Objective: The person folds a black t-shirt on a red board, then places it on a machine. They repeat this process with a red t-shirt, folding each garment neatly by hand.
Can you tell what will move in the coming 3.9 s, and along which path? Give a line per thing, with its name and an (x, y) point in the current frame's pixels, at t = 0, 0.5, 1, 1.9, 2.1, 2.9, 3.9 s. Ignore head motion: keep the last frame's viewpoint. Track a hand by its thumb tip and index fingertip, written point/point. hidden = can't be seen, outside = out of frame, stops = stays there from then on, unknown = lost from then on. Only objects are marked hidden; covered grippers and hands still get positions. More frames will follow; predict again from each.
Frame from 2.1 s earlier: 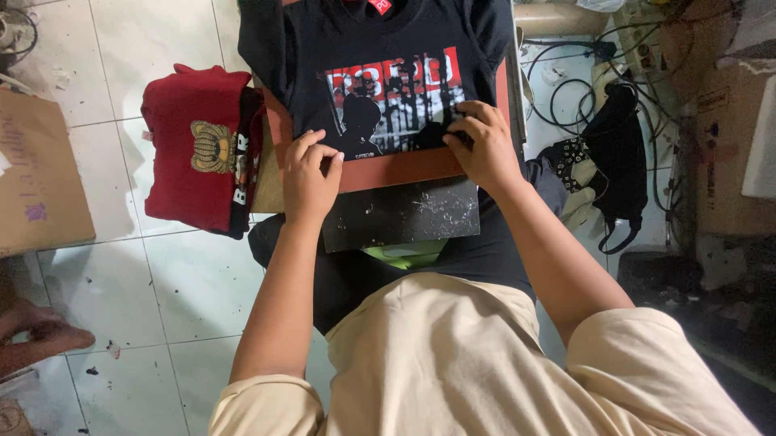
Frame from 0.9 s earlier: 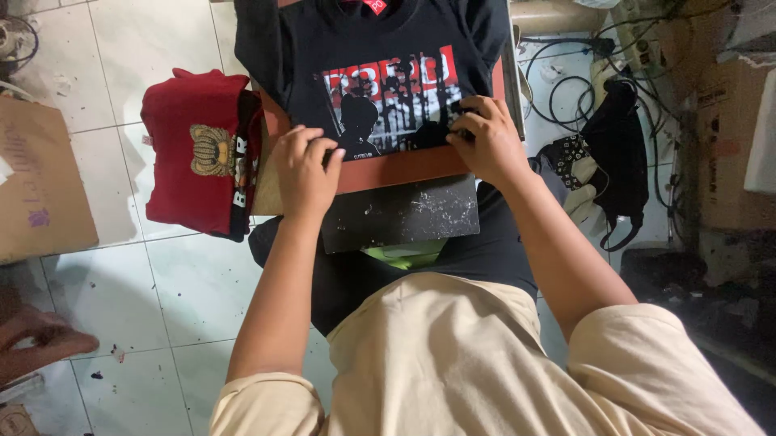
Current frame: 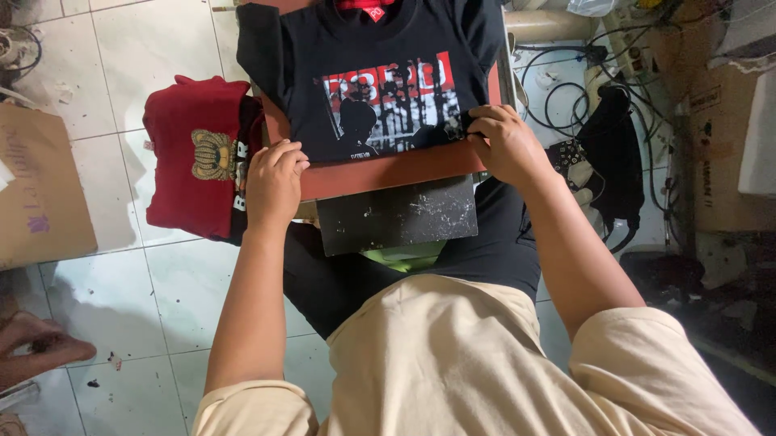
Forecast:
left hand: (308, 160)/(303, 159) (318, 168)/(308, 160) (358, 165)/(349, 154) (375, 148)/(369, 145) (335, 159)/(331, 154) (302, 148)/(301, 146) (366, 147)/(369, 141)
right hand: (471, 139)/(471, 134) (476, 147)/(473, 136) (436, 159)/(436, 143) (429, 141)/(423, 139) (466, 134)/(461, 133) (480, 117)/(474, 109) (423, 141)/(420, 138)

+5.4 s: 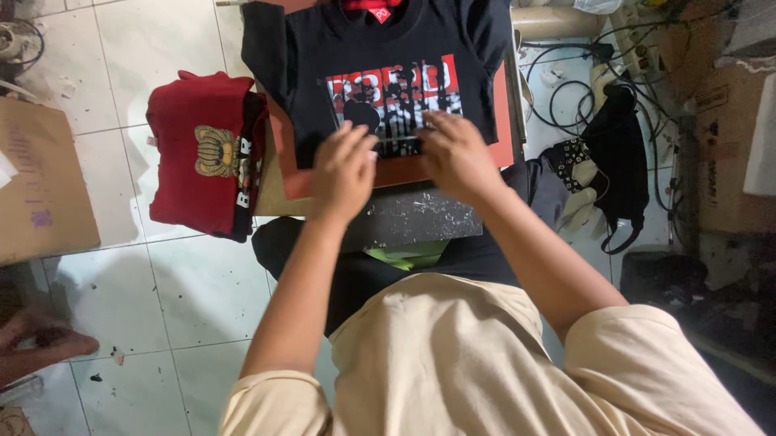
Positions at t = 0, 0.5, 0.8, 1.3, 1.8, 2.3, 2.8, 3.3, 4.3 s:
left hand: (371, 152)/(375, 139) (327, 163)/(323, 159) (325, 168)/(316, 159) (312, 170)/(309, 168) (312, 172)/(310, 160) (310, 172)/(310, 167) (310, 178)/(309, 169) (323, 176)/(323, 171) (352, 172)/(349, 138)
right hand: (423, 153)/(418, 140) (464, 138)/(462, 126) (469, 148)/(469, 130) (481, 146)/(479, 143) (487, 147)/(481, 137) (486, 145)/(480, 138) (483, 153)/(484, 145) (486, 151)/(479, 146) (460, 149)/(456, 133)

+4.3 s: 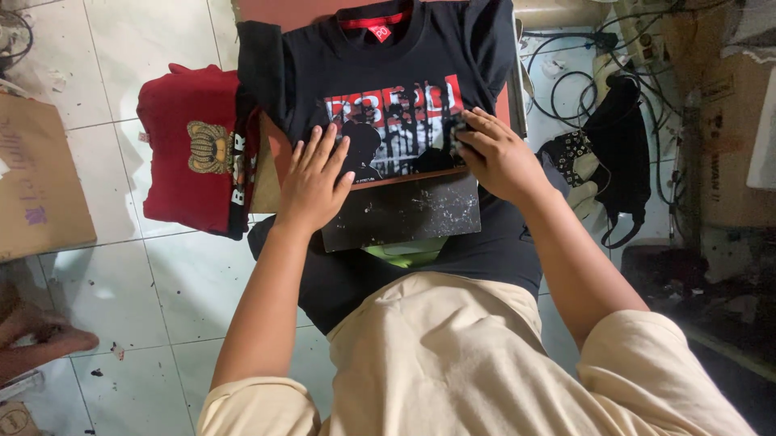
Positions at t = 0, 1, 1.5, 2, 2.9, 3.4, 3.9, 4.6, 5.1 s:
left hand: (352, 173)/(349, 139) (305, 170)/(307, 165) (295, 157)/(299, 155) (304, 177)/(307, 160) (297, 171)/(303, 160) (305, 155)/(296, 148) (305, 168)/(305, 159) (272, 93)/(270, 103) (278, 81)/(269, 79)
right hand: (463, 149)/(459, 134) (476, 151)/(475, 140) (479, 138)/(476, 127) (480, 136)/(476, 121) (478, 163)/(479, 139) (493, 132)/(493, 117) (483, 143)/(486, 129) (495, 67)/(506, 73) (485, 50)/(499, 43)

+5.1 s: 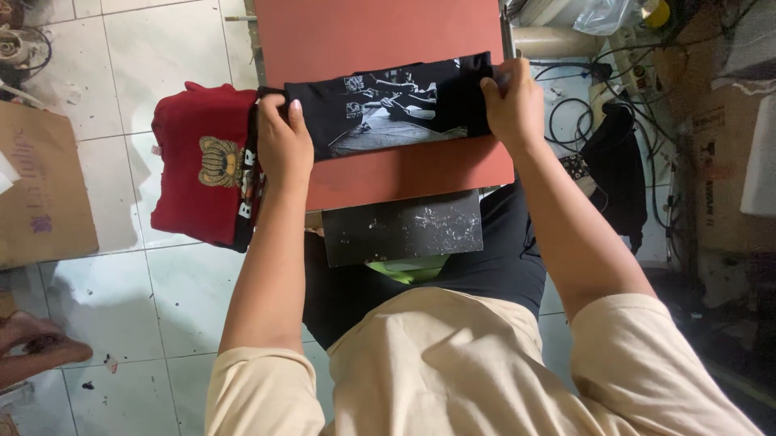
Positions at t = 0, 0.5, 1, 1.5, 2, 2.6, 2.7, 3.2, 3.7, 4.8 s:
left hand: (293, 104)/(284, 102) (377, 136)/(351, 91) (368, 140)/(328, 98) (370, 142)/(345, 100) (311, 169)/(307, 146) (320, 171)/(312, 148) (318, 168)/(311, 147) (322, 165)/(312, 139) (312, 164)/(314, 143) (327, 84)/(316, 61)
right hand: (488, 81)/(501, 74) (413, 120)/(424, 73) (426, 117)/(438, 73) (430, 121)/(443, 76) (481, 146)/(487, 115) (496, 141)/(486, 119) (495, 142)/(483, 118) (504, 116)/(491, 103) (493, 142)/(484, 118) (469, 71)/(476, 34)

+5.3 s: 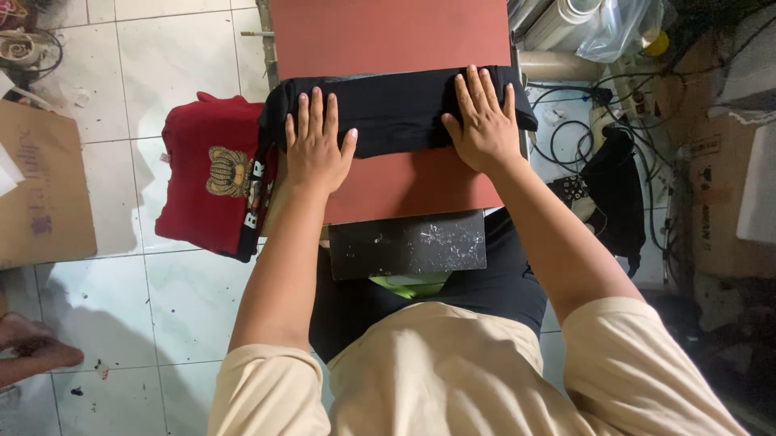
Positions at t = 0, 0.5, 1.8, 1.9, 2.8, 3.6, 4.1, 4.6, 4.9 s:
black printed t-shirt: (396, 113) (400, 112) (397, 73) (392, 75) (391, 78) (394, 77) (400, 80) (398, 137) (400, 158)
left hand: (352, 132)/(331, 95) (367, 156)/(356, 125) (299, 63)/(270, 29) (317, 73)/(291, 34) (363, 158)/(348, 125) (330, 84)/(325, 60) (324, 72)/(316, 57) (318, 175)/(323, 159) (323, 202)/(327, 189)
right hand: (445, 117)/(459, 77) (436, 152)/(445, 111) (498, 48)/(513, 7) (480, 62)/(497, 17) (443, 143)/(451, 104) (473, 63)/(470, 39) (485, 59)/(483, 44) (492, 163)/(494, 149) (500, 189)/(499, 173)

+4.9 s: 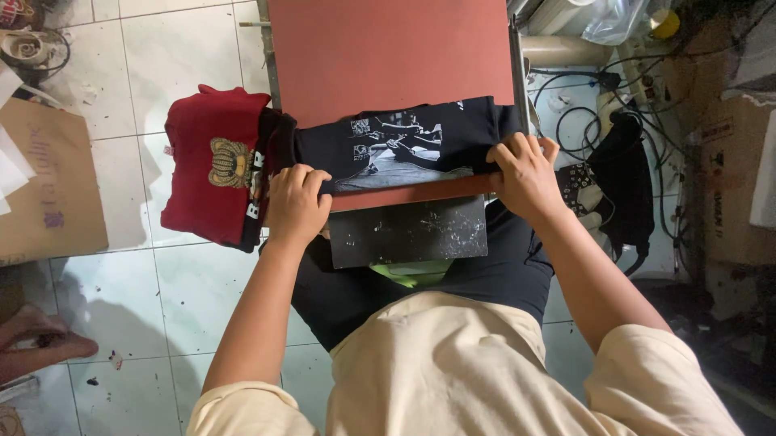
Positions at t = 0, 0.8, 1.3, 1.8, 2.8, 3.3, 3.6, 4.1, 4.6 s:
black printed t-shirt: (398, 148) (399, 149) (402, 154) (401, 154) (403, 138) (400, 147) (399, 104) (396, 137) (398, 146)
left hand: (322, 193)/(326, 180) (355, 143)/(343, 117) (354, 148)/(343, 132) (363, 196)/(355, 169) (329, 171)/(329, 161) (302, 146)/(300, 137) (299, 124)/(290, 112) (314, 180)/(319, 167) (326, 180)/(339, 171)
right hand: (499, 178)/(497, 161) (456, 134)/(456, 111) (461, 139)/(465, 123) (455, 171)/(461, 149) (485, 161)/(480, 143) (495, 144)/(491, 124) (507, 109)/(504, 88) (492, 166)/(487, 146) (471, 175)/(467, 158)

